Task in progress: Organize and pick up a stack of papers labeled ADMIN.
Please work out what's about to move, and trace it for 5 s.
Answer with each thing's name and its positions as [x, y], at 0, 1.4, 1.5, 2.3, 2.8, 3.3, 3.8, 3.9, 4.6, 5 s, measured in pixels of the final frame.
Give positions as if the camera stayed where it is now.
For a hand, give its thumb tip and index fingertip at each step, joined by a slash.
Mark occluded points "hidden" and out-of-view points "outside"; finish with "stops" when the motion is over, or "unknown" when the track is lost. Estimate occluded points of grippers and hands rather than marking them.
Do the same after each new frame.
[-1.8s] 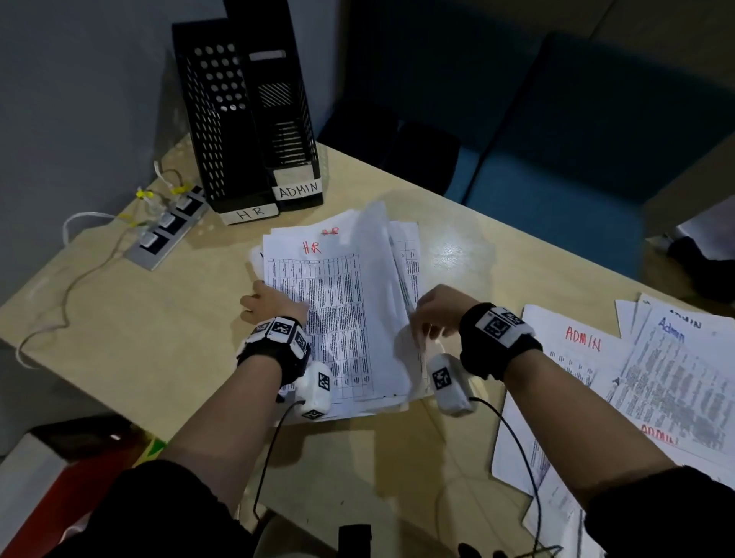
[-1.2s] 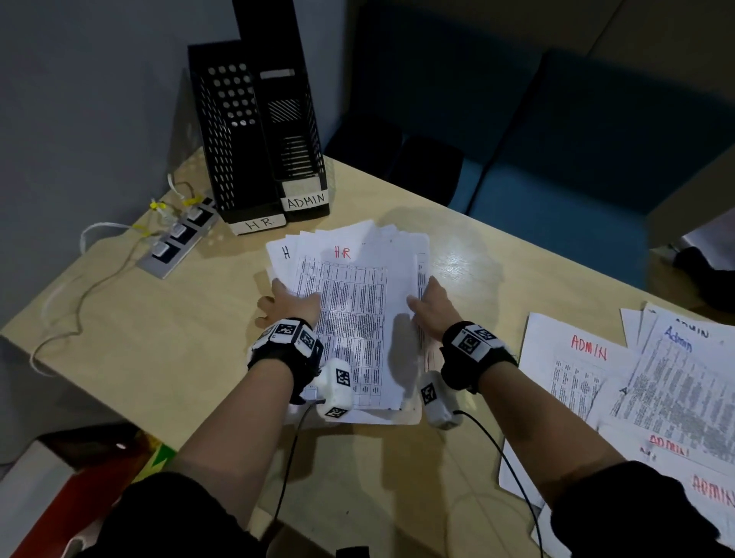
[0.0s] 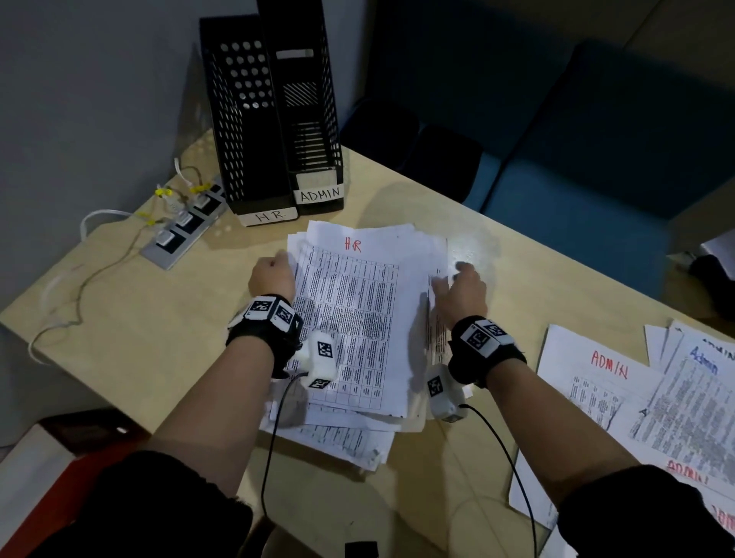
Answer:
left hand: [277, 253]/[285, 269] [400, 430]/[402, 347] [418, 429]/[402, 349] [389, 356]/[384, 352] [413, 389]/[398, 355] [370, 335]/[366, 326] [376, 345]/[381, 340] [380, 345]/[383, 343] [317, 301]/[286, 304] [331, 299]/[325, 302]
right hand: [439, 277]/[456, 267] [455, 391]/[455, 364] [457, 395]/[458, 368] [428, 394]/[436, 403] [434, 351]/[436, 355] [420, 383]/[427, 381] [434, 342]/[448, 325] [439, 339]/[440, 345] [427, 306]/[450, 285] [415, 311]/[425, 313]

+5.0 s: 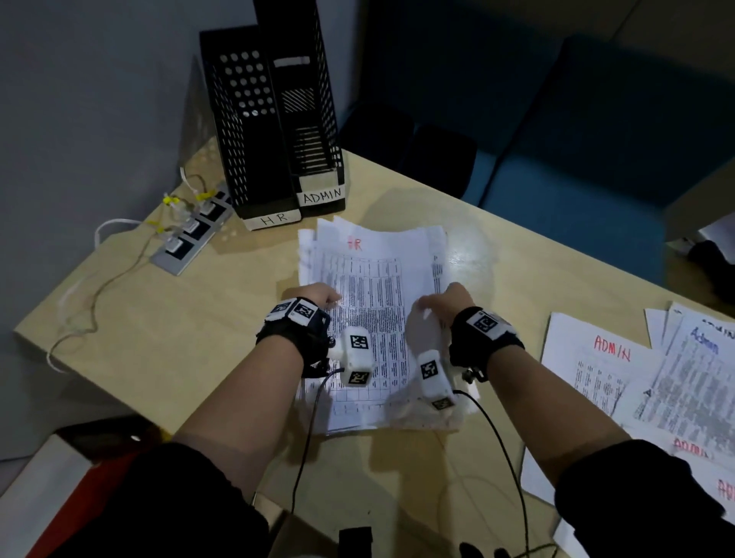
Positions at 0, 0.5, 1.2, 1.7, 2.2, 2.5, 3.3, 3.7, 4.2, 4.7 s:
stack of HR papers: [377, 322] [450, 229] [460, 242] [443, 240] [425, 253] [423, 257] [453, 220] [441, 274] [437, 267] [421, 267]
left hand: [338, 296]/[332, 300] [392, 221]/[384, 195] [415, 240]/[385, 201] [408, 236]/[352, 205] [396, 255]/[386, 213] [393, 241]/[384, 219] [364, 240]/[360, 214] [379, 279]/[365, 254] [373, 256]/[344, 227] [372, 259]/[360, 232]
right hand: [420, 304]/[429, 307] [497, 260]/[499, 241] [548, 252]/[550, 197] [550, 192]/[616, 96] [408, 228]/[399, 128] [442, 210]/[418, 148] [516, 247]/[528, 232] [521, 293]/[531, 260] [533, 254]/[603, 200] [414, 232]/[401, 204]

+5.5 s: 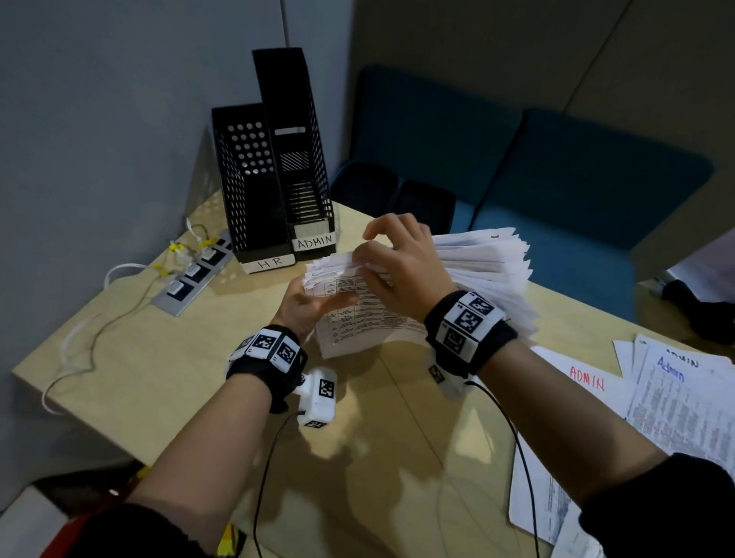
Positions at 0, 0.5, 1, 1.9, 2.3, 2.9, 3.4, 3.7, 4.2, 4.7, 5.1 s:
stack of HR papers: [402, 293] [408, 290] [408, 290] [416, 266] [412, 282] [408, 284] [409, 288] [415, 290] [404, 286] [414, 296] [423, 298]
left hand: [356, 298]/[347, 277] [362, 299]/[353, 275] [358, 292]/[350, 272] [349, 266]/[341, 250] [349, 238]/[345, 222] [322, 255]/[318, 253] [415, 286]/[378, 207] [410, 294]/[390, 216] [471, 305]/[479, 234] [472, 262]/[470, 259] [492, 260]/[488, 258]
right hand: [362, 263]/[360, 258] [344, 263]/[350, 271] [371, 297]/[367, 217] [479, 284]/[484, 269] [470, 274]/[479, 267] [471, 291]/[477, 276] [466, 289]/[473, 278] [465, 295]/[472, 278] [464, 302]/[474, 277] [474, 300]/[477, 279] [471, 298]/[479, 278]

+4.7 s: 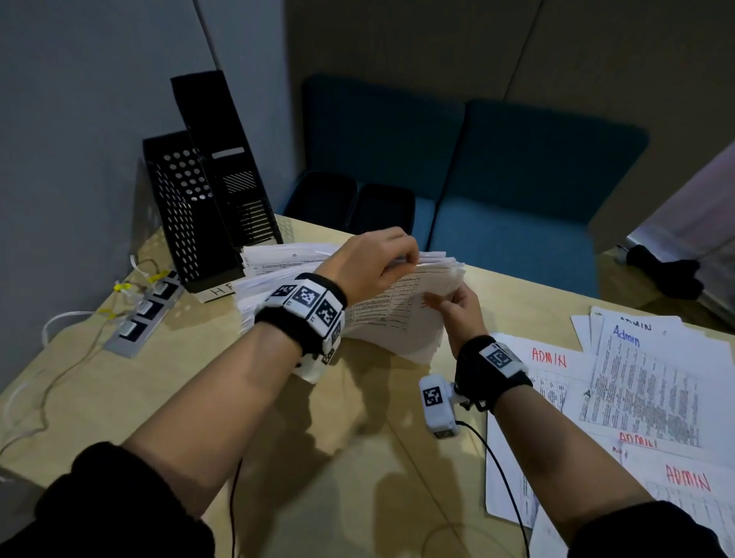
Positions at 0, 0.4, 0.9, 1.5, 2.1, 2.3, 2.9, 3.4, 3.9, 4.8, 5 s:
stack of HR papers: [362, 305] [371, 306] [365, 280] [360, 248] [348, 285] [347, 287] [342, 296] [343, 262] [352, 288] [352, 277] [342, 265]
left hand: [409, 264]/[408, 261] [429, 260]/[425, 258] [371, 260]/[369, 252] [314, 256]/[304, 240] [306, 258]/[288, 237] [313, 270]/[290, 237] [306, 270]/[293, 247] [290, 245]/[279, 232] [312, 274]/[282, 250] [295, 299]/[300, 293] [281, 279]/[279, 261]
right hand: [423, 300]/[424, 279] [419, 299]/[425, 277] [420, 278]/[457, 268] [405, 257]/[411, 247] [426, 233]/[418, 218] [409, 219]/[417, 203] [419, 215]/[396, 196] [390, 250]/[415, 214] [402, 291]/[412, 256] [407, 303]/[418, 264] [404, 297]/[406, 264]

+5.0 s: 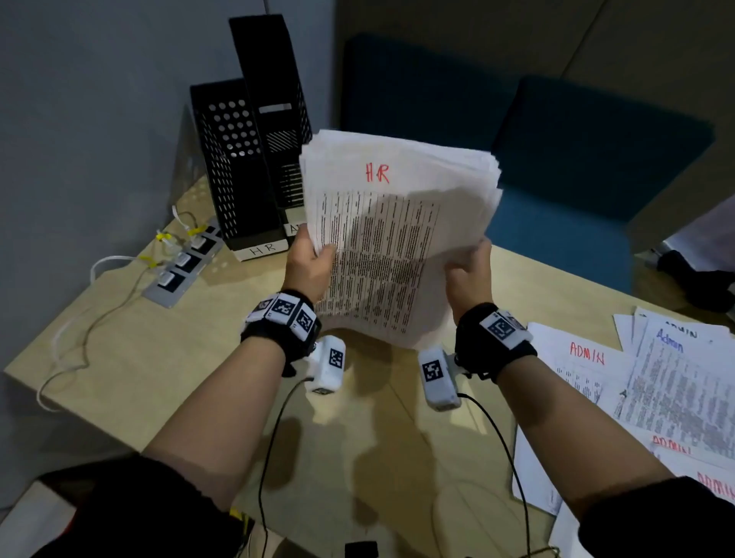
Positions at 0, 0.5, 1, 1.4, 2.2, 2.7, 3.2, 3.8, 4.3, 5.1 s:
stack of HR papers: [393, 236] [340, 339] [333, 339] [307, 336] stops
stack of ADMIN papers with red heading: [666, 408] [666, 408] [666, 408] [666, 408] [584, 408] [576, 461] [564, 450] [587, 367] [595, 375] [572, 402]
left hand: [330, 244]/[328, 225] [284, 328]/[287, 326] [304, 308]/[281, 277] [458, 322]/[452, 301] [565, 450]/[562, 407] [535, 411]/[529, 412] [569, 418]/[582, 423] [575, 336]/[532, 321] [608, 382]/[592, 363] [501, 373]/[471, 359]
right hand: [454, 275]/[461, 241] [392, 326]/[401, 319] [401, 328]/[415, 308] [566, 382]/[565, 357] [576, 444]/[626, 408] [680, 472]/outside [684, 488]/[710, 471] [721, 399]/[705, 393] [689, 386]/[683, 379] [707, 431]/[693, 415]

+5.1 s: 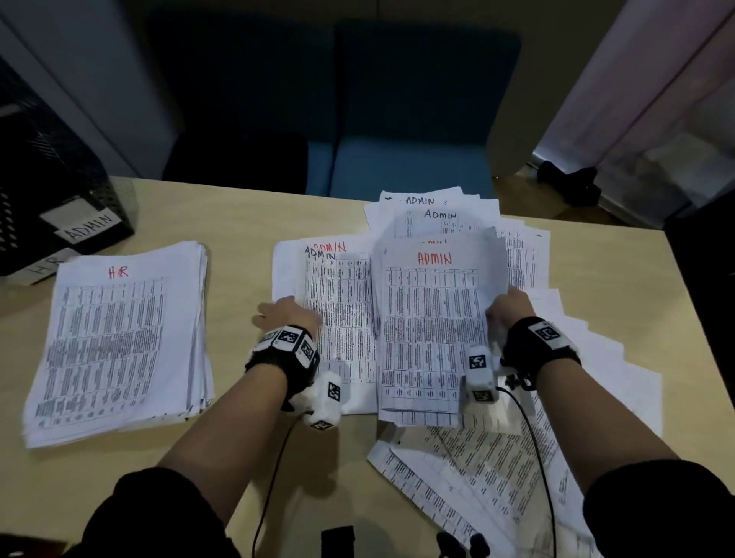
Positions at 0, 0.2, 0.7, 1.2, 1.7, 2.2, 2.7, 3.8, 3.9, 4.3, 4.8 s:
stack of ADMIN papers with red heading: [423, 322] [383, 319] [350, 302] [420, 262] [449, 288] [428, 288] [404, 232] [353, 237] [343, 223] [318, 319] [269, 358]
loose pile of ADMIN papers with black heading: [523, 443] [523, 443] [523, 443] [523, 443] [523, 443] [523, 443] [523, 443] [523, 443] [523, 443] [486, 402] [416, 343]
left hand: [316, 315]/[292, 312] [299, 292]/[258, 304] [297, 291]/[299, 277] [371, 247]/[366, 236] [397, 269]/[392, 254] [376, 270]/[360, 254] [357, 212]/[351, 198] [293, 244]/[293, 235] [270, 231]/[274, 214] [268, 283]/[266, 274] [215, 328]/[218, 322]
right hand: [501, 309]/[496, 299] [455, 309]/[448, 294] [428, 277]/[435, 270] [524, 280]/[543, 272] [506, 256]/[507, 261] [468, 265]/[465, 266] [457, 235]/[456, 220] [398, 259]/[409, 233] [412, 245]/[415, 230] [412, 409]/[458, 346] [368, 347]/[393, 299]

